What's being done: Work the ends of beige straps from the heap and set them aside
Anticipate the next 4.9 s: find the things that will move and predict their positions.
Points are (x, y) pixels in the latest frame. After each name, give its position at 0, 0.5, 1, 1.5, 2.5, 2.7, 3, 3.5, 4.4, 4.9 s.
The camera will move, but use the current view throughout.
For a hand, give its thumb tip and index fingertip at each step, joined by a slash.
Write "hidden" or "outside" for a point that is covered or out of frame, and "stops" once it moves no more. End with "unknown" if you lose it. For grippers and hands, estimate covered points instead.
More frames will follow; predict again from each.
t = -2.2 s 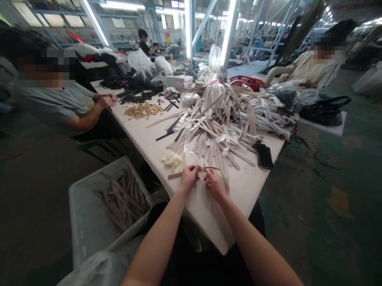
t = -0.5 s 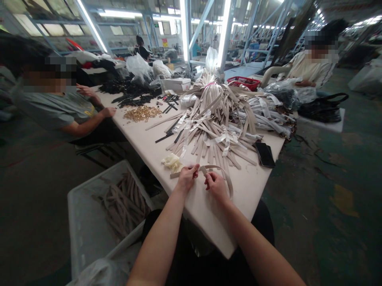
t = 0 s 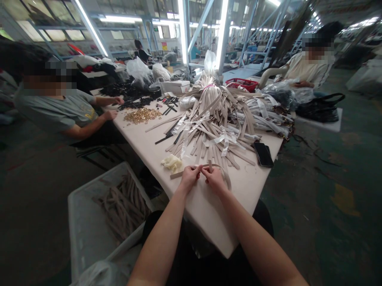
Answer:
beige strap: (222, 169) (224, 170) (223, 171) (223, 171) (224, 171) (216, 168) (211, 169) (208, 171) (204, 176) (205, 175)
clear plastic sleeve: (189, 160) (189, 161) (188, 159) (188, 160) (189, 160) (189, 159) (199, 158) (202, 159) (197, 165) (197, 160)
left hand: (202, 167)/(200, 175) (202, 168)/(202, 171) (196, 163)/(197, 167) (199, 165)/(199, 169) (203, 169)/(202, 173) (198, 164)/(198, 169) (206, 167)/(206, 173) (206, 169)/(207, 175) (205, 174)/(209, 179) (204, 171)/(207, 175)
right hand: (202, 169)/(201, 172) (204, 168)/(203, 171) (207, 173)/(205, 177) (206, 174)/(203, 176) (206, 172)/(204, 175) (207, 182)/(206, 186) (207, 178)/(204, 183) (204, 179)/(201, 185) stops

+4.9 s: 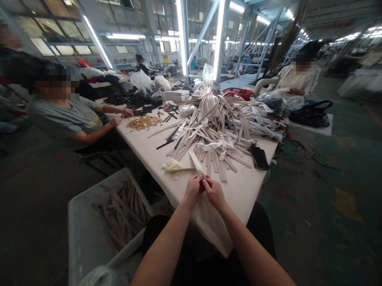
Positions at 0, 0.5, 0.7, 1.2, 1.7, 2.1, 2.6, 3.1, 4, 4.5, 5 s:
beige strap: (204, 176) (203, 178) (203, 180) (204, 183) (206, 183) (208, 184) (208, 186) (211, 188) (208, 184) (201, 180) (204, 181)
clear plastic sleeve: (196, 163) (196, 161) (198, 162) (199, 161) (199, 162) (201, 162) (201, 163) (201, 167) (198, 158) (191, 156) (192, 155)
left hand: (203, 173)/(206, 177) (203, 171)/(207, 175) (204, 174)/(208, 178) (202, 170)/(208, 175) (207, 177)/(210, 176) (210, 178)/(212, 180) (210, 179)/(212, 180) (213, 184)/(214, 183) (193, 147)/(194, 152) (202, 171)/(204, 176) (204, 173)/(207, 179)
right hand: (204, 182)/(201, 188) (205, 183)/(202, 189) (205, 184)/(202, 190) (206, 188)/(203, 194) (206, 189)/(202, 192) (208, 187)/(206, 194) (208, 188)/(205, 194) (215, 192)/(209, 196) (209, 182)/(205, 187) (204, 187)/(201, 194) (204, 188)/(203, 197)

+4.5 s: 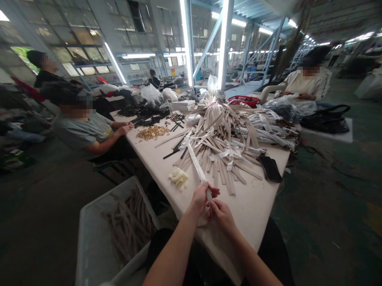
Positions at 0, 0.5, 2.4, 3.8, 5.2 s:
beige strap: hidden hidden hidden (222, 183) (211, 236)
clear plastic sleeve: (223, 154) (223, 154) (223, 154) (223, 154) (223, 165)
right hand: (211, 201)/(209, 208) (211, 202)/(211, 212) (203, 216)/(202, 215) (224, 182)/(217, 185) (211, 190)/(213, 194)

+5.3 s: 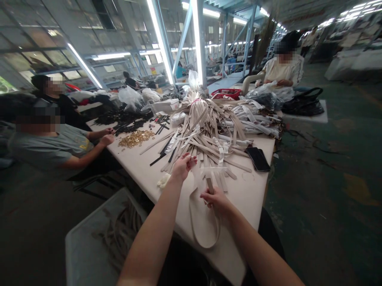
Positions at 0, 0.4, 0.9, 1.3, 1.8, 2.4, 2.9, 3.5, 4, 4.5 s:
beige strap: (204, 245) (206, 244) (203, 240) (202, 235) (199, 230) (193, 219) (196, 222) (199, 232) (202, 244) (199, 242)
clear plastic sleeve: (204, 168) (187, 166) (189, 167) (195, 167) (195, 165) (190, 159) (192, 159) (191, 166) (189, 171) (190, 171)
left hand: (191, 157)/(189, 154) (177, 139)/(175, 137) (166, 142)/(165, 140) (179, 160)/(184, 153) (177, 151)/(178, 150) (163, 133)/(165, 133) (197, 164)/(196, 169) (199, 183)/(200, 185) (202, 185)/(203, 186) (204, 190)/(206, 191)
right hand: (202, 196)/(203, 199) (203, 196)/(204, 198) (208, 187)/(210, 190) (211, 183)/(212, 186) (215, 181)/(216, 186) (214, 179)/(214, 185) (207, 179)/(206, 186) (205, 188)/(206, 191) (211, 193)/(209, 196) (204, 191)/(204, 196)

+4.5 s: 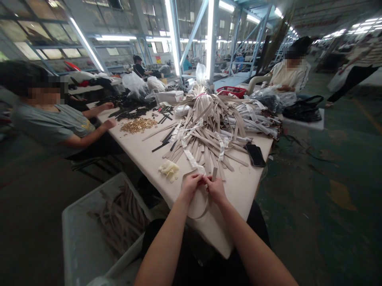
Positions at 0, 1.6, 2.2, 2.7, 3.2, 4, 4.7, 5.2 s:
beige strap: (196, 218) (199, 224) (199, 225) (198, 222) (199, 213) (200, 205) (201, 199) (204, 194)
right hand: (204, 176)/(203, 181) (205, 183)/(204, 188) (205, 183)/(203, 188) (205, 179)/(203, 185) (204, 181)/(201, 188) (204, 184)/(200, 191) (202, 189)/(201, 196) (205, 186)/(201, 193)

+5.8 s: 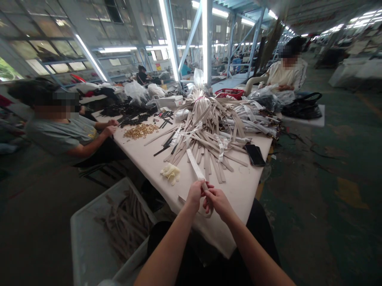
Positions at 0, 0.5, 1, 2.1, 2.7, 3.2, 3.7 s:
beige strap: (207, 207) (210, 209) (206, 201) (208, 200) (203, 193) (201, 186) (200, 179)
clear plastic sleeve: (195, 166) (197, 169) (195, 166) (194, 163) (192, 160) stops
left hand: (204, 178)/(208, 183) (210, 185)/(213, 191) (207, 183)/(212, 189) (205, 181)/(210, 185) (205, 186)/(210, 190) (205, 186)/(209, 192) (203, 186)/(207, 184)
right hand: (205, 190)/(203, 198) (208, 195)/(207, 205) (207, 194)/(204, 202) (204, 192)/(203, 200) (202, 193)/(201, 201) (203, 197)/(203, 204) (205, 192)/(204, 197)

